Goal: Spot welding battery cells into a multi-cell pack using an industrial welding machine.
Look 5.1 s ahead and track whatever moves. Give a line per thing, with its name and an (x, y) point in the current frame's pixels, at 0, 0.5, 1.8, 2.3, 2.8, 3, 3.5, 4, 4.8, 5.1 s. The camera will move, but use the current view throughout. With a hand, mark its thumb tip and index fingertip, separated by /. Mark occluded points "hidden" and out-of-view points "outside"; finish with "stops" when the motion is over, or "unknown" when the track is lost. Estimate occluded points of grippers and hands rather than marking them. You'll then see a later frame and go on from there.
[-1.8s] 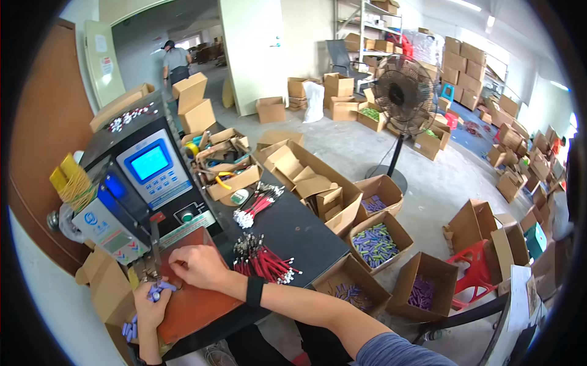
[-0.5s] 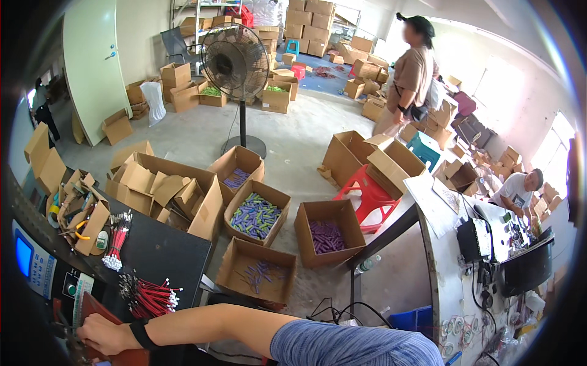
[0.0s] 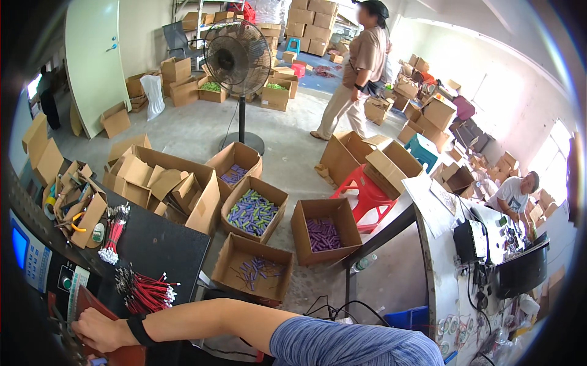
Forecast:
purple battery cell: hidden hidden (99, 350) (102, 355) (102, 325) (152, 285) (231, 297) hidden hidden hidden
red wire with white connector: hidden hidden (108, 354) (102, 334) (98, 312) (149, 273) hidden hidden hidden hidden
right hand: (88, 339)/(88, 335) (89, 345)/(88, 338) (95, 346)/(94, 342) (97, 348)/(94, 345) (101, 315)/(102, 317) (154, 273)/(154, 275) (220, 259)/(214, 254) (157, 269)/(162, 262) (147, 257)/(155, 258) (145, 255)/(150, 253)

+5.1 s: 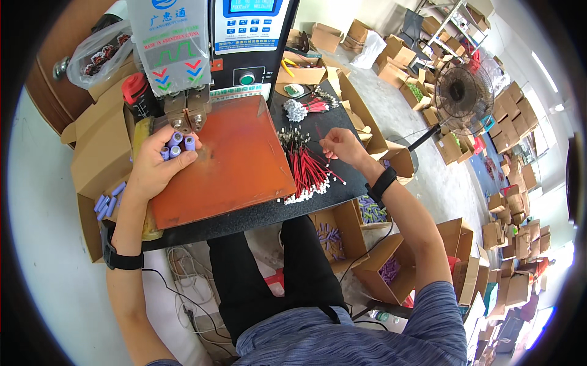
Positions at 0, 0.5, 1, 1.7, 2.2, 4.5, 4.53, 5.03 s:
red wire with white connector: hidden hidden (343, 167) (333, 123) (237, 127) hidden hidden (211, 129)
red wire with white connector: (329, 165) (329, 152) stops
left hand: (194, 155)/(193, 140) (195, 156)/(194, 142) (196, 154)/(193, 145) (194, 156)/(196, 142) (199, 155)/(201, 139) (198, 154)/(197, 138) (199, 155)/(196, 139) (181, 150)/(183, 137)
right hand: (322, 143)/(326, 147) (331, 143)/(327, 136) (336, 174)/(342, 172) (352, 130)/(341, 125) (252, 124)/(244, 127) (226, 129)/(229, 131) (221, 132)/(225, 132) (220, 137)/(223, 126)

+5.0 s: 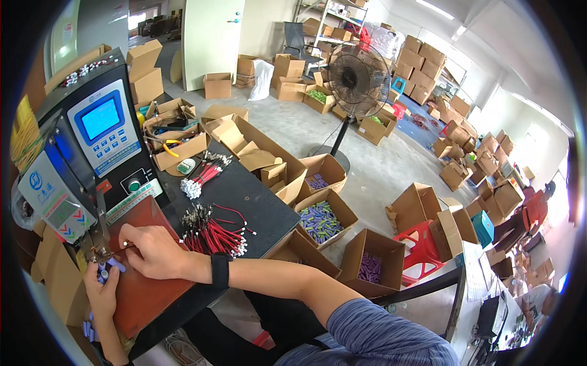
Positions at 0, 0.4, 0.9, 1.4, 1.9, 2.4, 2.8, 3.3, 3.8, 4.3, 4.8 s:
left hand: (114, 269)/(111, 258) (108, 273)/(106, 263) (111, 277)/(105, 260) (113, 281)/(105, 264) (107, 270)/(105, 262) (110, 272)/(106, 262) stops
right hand: (132, 251)/(128, 242) (128, 254)/(128, 246) (129, 259)/(128, 250) (130, 265)/(127, 258) (126, 267)/(125, 262) (124, 267)/(125, 261) (118, 255)/(123, 255) (125, 257)/(123, 242) (124, 256)/(125, 249) (123, 261)/(124, 261) (125, 258)/(125, 258)

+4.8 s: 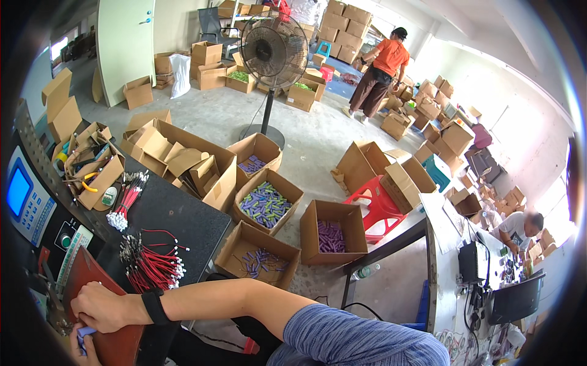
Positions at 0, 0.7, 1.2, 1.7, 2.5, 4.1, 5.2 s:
bunch of purple battery cells: (83, 337) (77, 337) (75, 342) (73, 343) (76, 329) (82, 328) (89, 335)
left hand: (84, 334)/(79, 324) (77, 332)/(74, 327) (71, 329)/(84, 347) (70, 327)/(82, 345) (68, 323)/(82, 338) (83, 331)/(77, 317) (98, 332)/(88, 320)
right hand: (87, 317)/(87, 316) (86, 328)/(81, 318) (88, 339)/(85, 330) (90, 346)/(83, 338) (91, 329)/(85, 315) (91, 325)/(90, 319) (87, 316)/(85, 314)

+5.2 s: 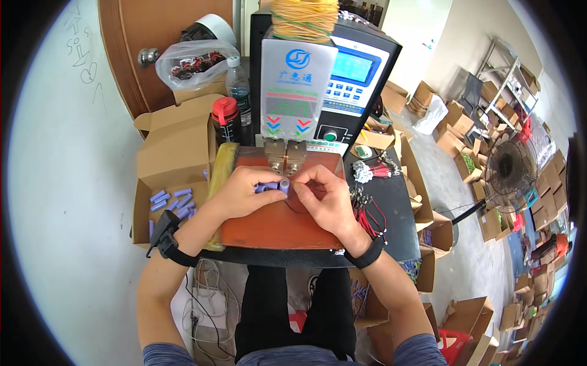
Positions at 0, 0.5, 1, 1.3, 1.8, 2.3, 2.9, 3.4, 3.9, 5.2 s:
purple battery cell: (284, 185) (288, 180) (287, 180) (286, 181) (285, 182) (365, 209) (395, 281) hidden hidden hidden
red wire with white connector: (293, 207) (297, 198) (296, 198) (295, 199) (299, 182) (379, 203) (409, 280) hidden hidden hidden
red wire with white connector: (379, 210) (379, 210) (379, 210) (379, 210) (379, 210) (379, 210) (379, 210) (379, 208) hidden (307, 178)
left hand: (283, 197)/(287, 184) (287, 191)/(287, 181) (287, 190)/(287, 179) (286, 191)/(286, 180) (285, 192)/(286, 179) (278, 188)/(284, 182) (271, 182)/(277, 171) (267, 190)/(271, 174) (278, 191)/(279, 174) (287, 193)/(286, 184)
right hand: (299, 184)/(300, 182) (302, 179)/(301, 176) (299, 180)/(301, 176) (298, 182)/(300, 177) (303, 184)/(307, 177) (380, 209)/(382, 205) (406, 279)/(407, 275) (378, 208)/(383, 207) (398, 201)/(397, 192) (303, 181)/(303, 178)

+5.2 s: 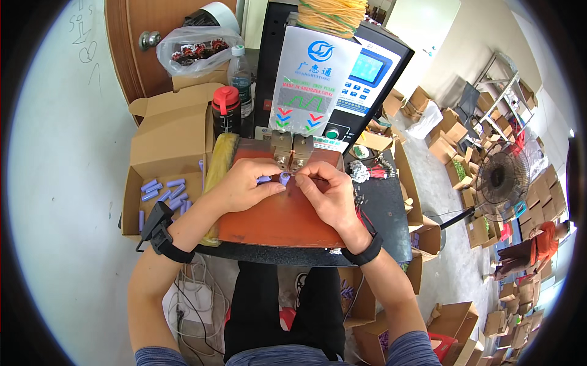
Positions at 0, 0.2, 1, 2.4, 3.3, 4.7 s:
bunch of purple battery cells: (273, 178) (271, 179) (275, 175) (253, 171) (265, 178) (267, 176)
red wire with white connector: (304, 176) (300, 175) hidden (323, 187) (323, 187) (307, 172)
green-handled cutting pliers: hidden hidden hidden (436, 229) (397, 208) (381, 193)
left hand: (282, 190)/(282, 181) (282, 189)/(280, 180) (280, 187)/(282, 177) (256, 177)/(262, 167) (273, 185)/(276, 179) (280, 176)/(281, 171)
right hand: (299, 179)/(300, 176) (297, 179)/(297, 175) (299, 177)/(302, 171) (447, 222)/(439, 221) (407, 206)/(405, 207) (306, 185)/(306, 177)

